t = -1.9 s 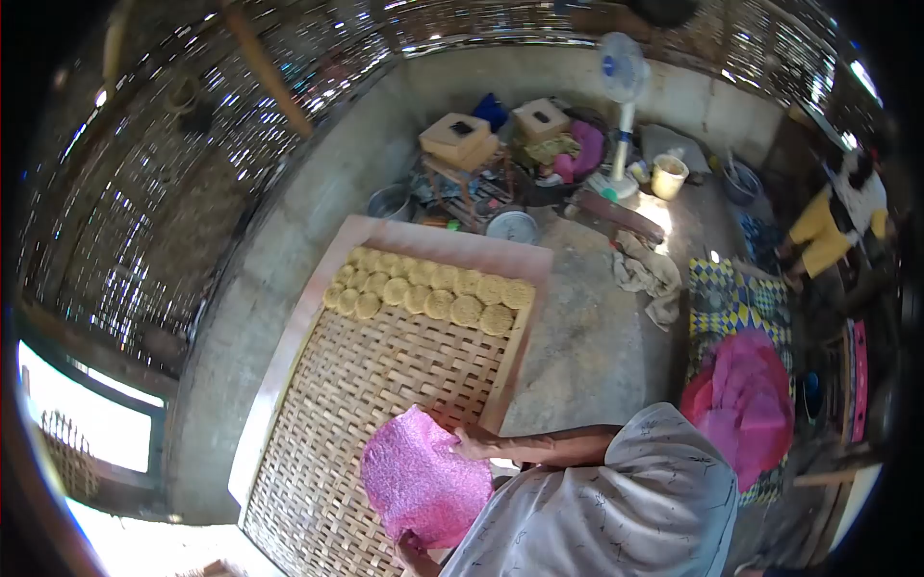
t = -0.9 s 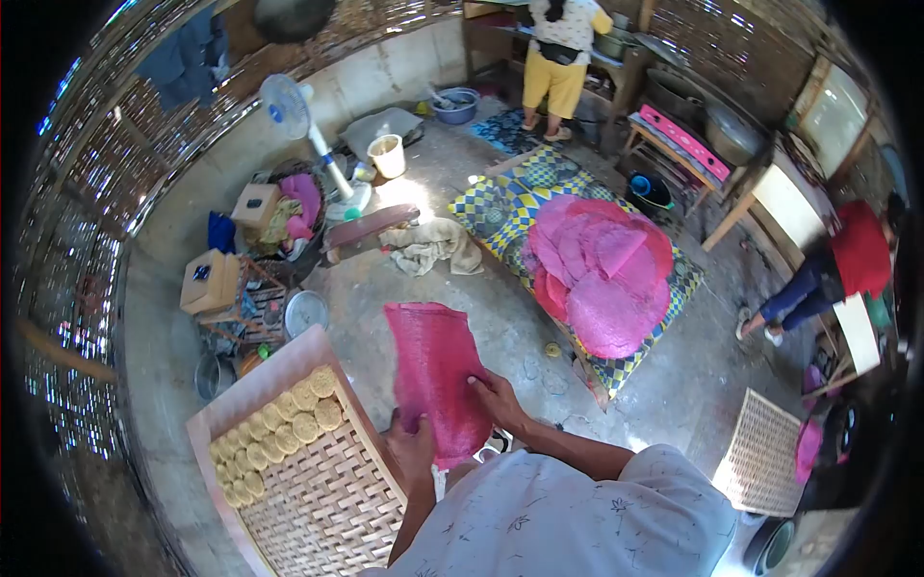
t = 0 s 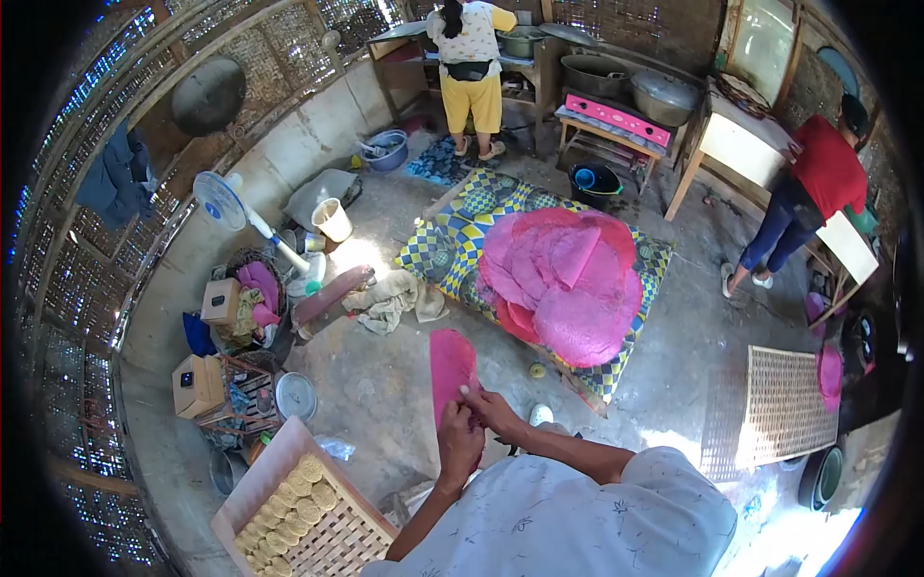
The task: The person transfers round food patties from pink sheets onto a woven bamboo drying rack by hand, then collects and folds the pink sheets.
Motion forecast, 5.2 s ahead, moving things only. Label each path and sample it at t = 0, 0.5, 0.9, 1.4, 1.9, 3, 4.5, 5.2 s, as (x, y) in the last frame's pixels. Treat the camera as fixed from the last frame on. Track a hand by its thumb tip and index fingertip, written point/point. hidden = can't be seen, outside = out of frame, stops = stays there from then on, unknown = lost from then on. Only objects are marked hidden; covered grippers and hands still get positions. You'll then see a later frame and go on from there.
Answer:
pink mesh sheet: (453, 378) (557, 352) (546, 328) (534, 263) (534, 247) stops
left hand: (477, 420)/(475, 407) (522, 358)/(520, 345) (480, 296)/(484, 300) (440, 252)/(446, 262) (458, 241)/(459, 247) (685, 363)/(689, 377) (598, 277)/(612, 295) (587, 318)/(593, 326)
right hand: (463, 391)/(462, 409) (571, 329)/(567, 336) (556, 296)/(561, 305) (531, 223)/(538, 235) (535, 257)/(549, 263) (691, 372)/(706, 371) (595, 270)/(619, 259) (507, 474)/(506, 474)

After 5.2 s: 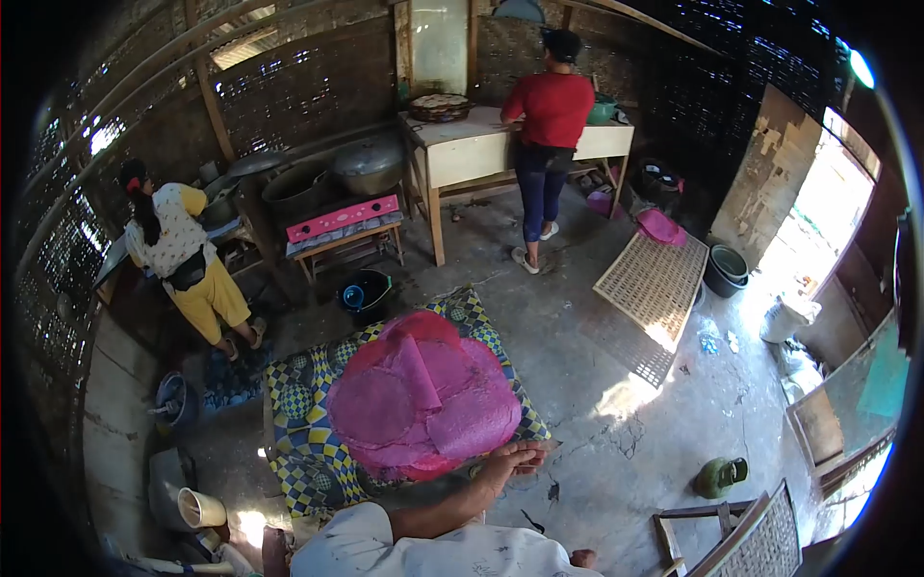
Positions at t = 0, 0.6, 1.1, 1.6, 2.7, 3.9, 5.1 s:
left hand: (531, 451)/(538, 448) (626, 571)/(627, 570) outside outside outside stops
right hand: (574, 550)/(573, 551) outside outside outside unknown

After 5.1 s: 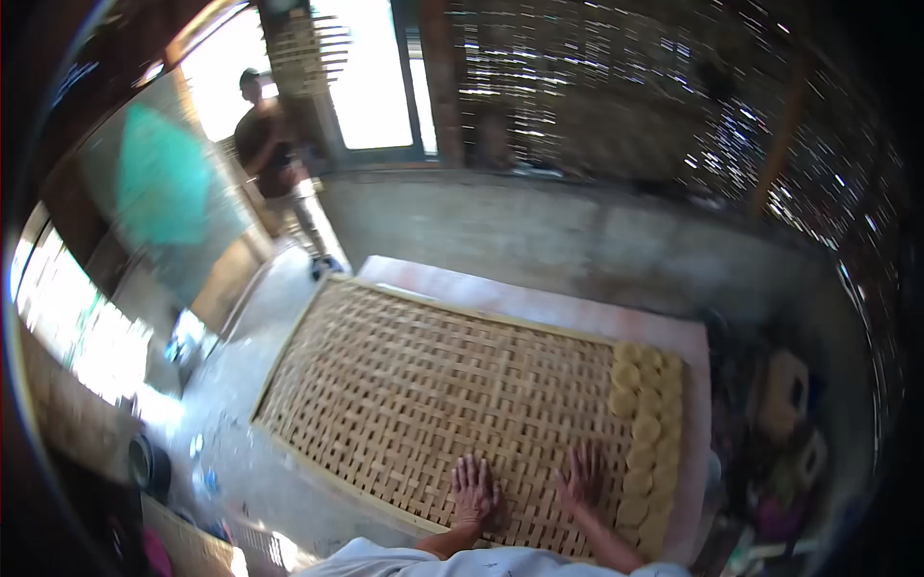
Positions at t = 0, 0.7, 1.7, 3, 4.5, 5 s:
left hand: (497, 484)/(483, 460) (496, 486)/(481, 463) (398, 563)/(401, 559) outside outside unknown
right hand: (558, 474)/(575, 449) (554, 480)/(574, 453) (524, 472)/(549, 449) (511, 467)/(534, 446) (513, 465)/(536, 445) (424, 495)/(436, 470)

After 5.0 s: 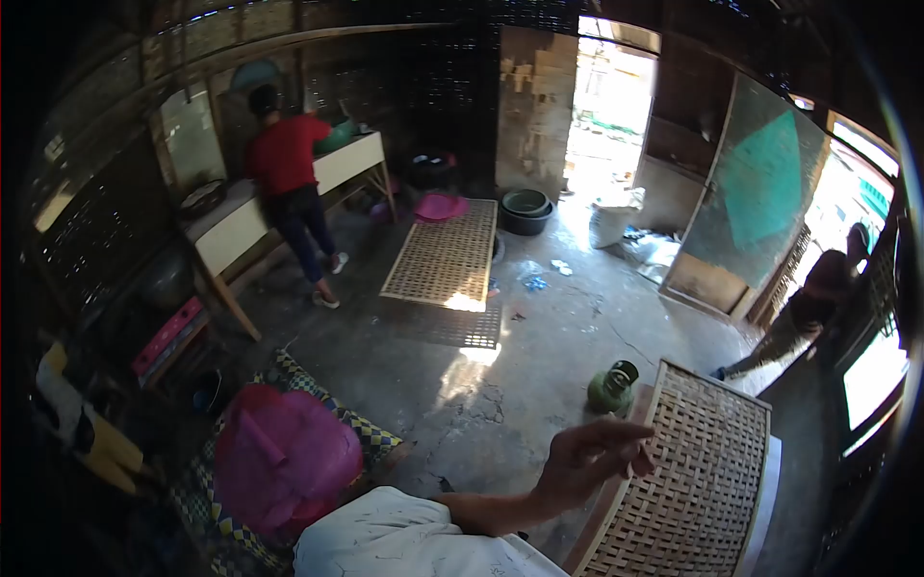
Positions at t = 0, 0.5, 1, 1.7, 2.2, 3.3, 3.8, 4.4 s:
left hand: (628, 452)/(645, 431) (469, 470)/(472, 454) (503, 424)/(500, 409) (444, 454)/(421, 426) (483, 483)/(474, 458) (464, 477)/(452, 446) (403, 472)/(390, 449) (482, 481)/(490, 473)
right hand: (650, 538)/(672, 545) (635, 520)/(658, 522) (635, 518)/(656, 520) (636, 518)/(656, 519) (636, 519)/(655, 519) (638, 515)/(655, 516) (636, 516)/(652, 517) (636, 522)/(651, 523)

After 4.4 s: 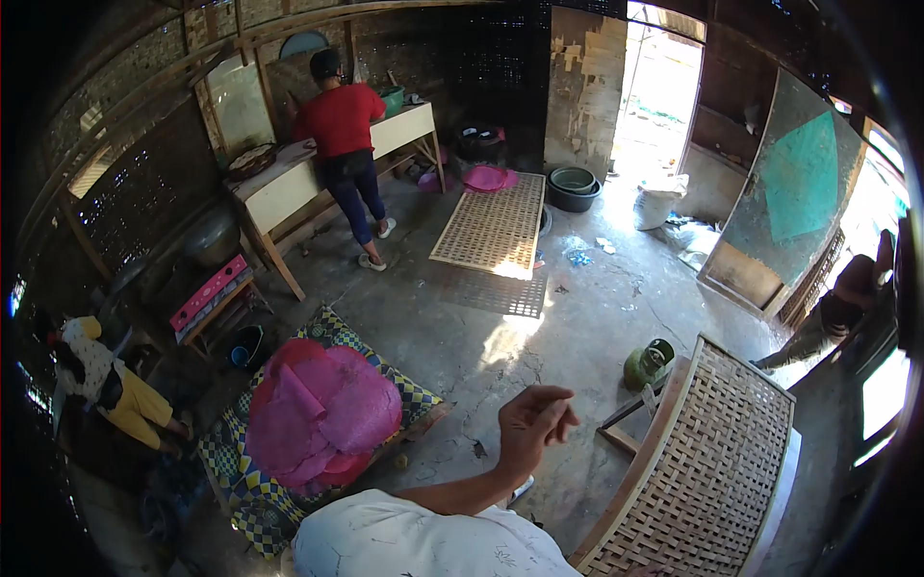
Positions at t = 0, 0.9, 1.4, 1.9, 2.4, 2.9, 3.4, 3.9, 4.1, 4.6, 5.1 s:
left hand: (556, 400)/(564, 393) (554, 425)/(535, 437) (537, 425)/(532, 388) (453, 342)/(452, 316) (466, 353)/(465, 315) (474, 367)/(483, 366) (505, 343)/(543, 352) (579, 401)/(589, 392) (585, 422)/(598, 410) (567, 426)/(582, 418) (545, 410)/(555, 406)
right hand: (667, 487)/(681, 491) (651, 528)/(662, 529) (551, 420)/(542, 371) (469, 367)/(459, 344) (468, 336)/(472, 318) (483, 332)/(476, 307) (500, 381)/(530, 345) (565, 407)/(589, 377) (567, 418)/(582, 390) (563, 420)/(574, 402) (579, 446)/(578, 429)

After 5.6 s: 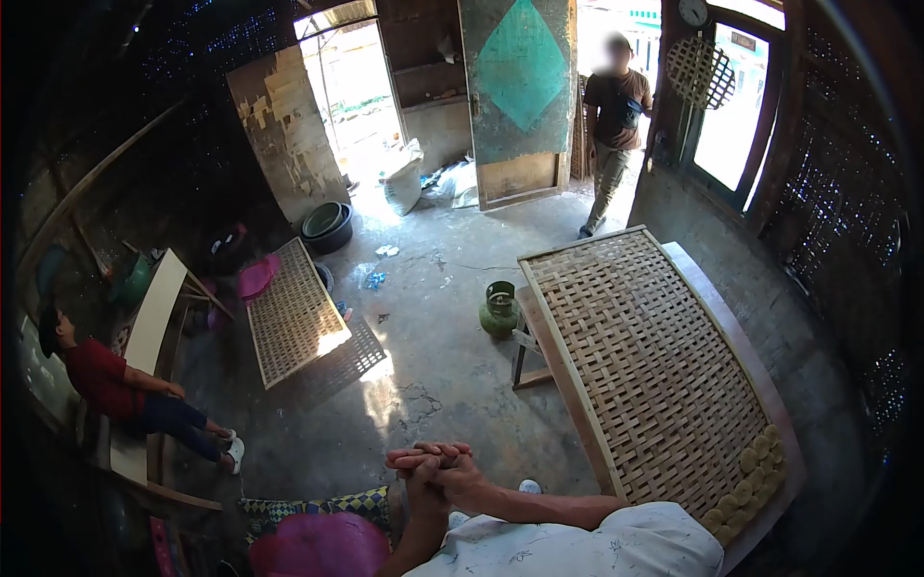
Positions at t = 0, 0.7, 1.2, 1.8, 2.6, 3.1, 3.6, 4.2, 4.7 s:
left hand: (424, 457)/(427, 448) (438, 459)/(443, 444) (442, 457)/(447, 442) (436, 447)/(445, 430) (434, 449)/(443, 438) (445, 449)/(452, 426) (460, 444)/(471, 429) (462, 457)/(476, 448) (458, 458)/(473, 451)
right hand: (440, 467)/(432, 457) (425, 462)/(418, 446) (433, 460)/(421, 442) (442, 453)/(432, 443) (445, 451)/(428, 447) (441, 454)/(429, 428) (459, 437)/(470, 401) (462, 441)/(479, 399) (465, 441)/(478, 397)

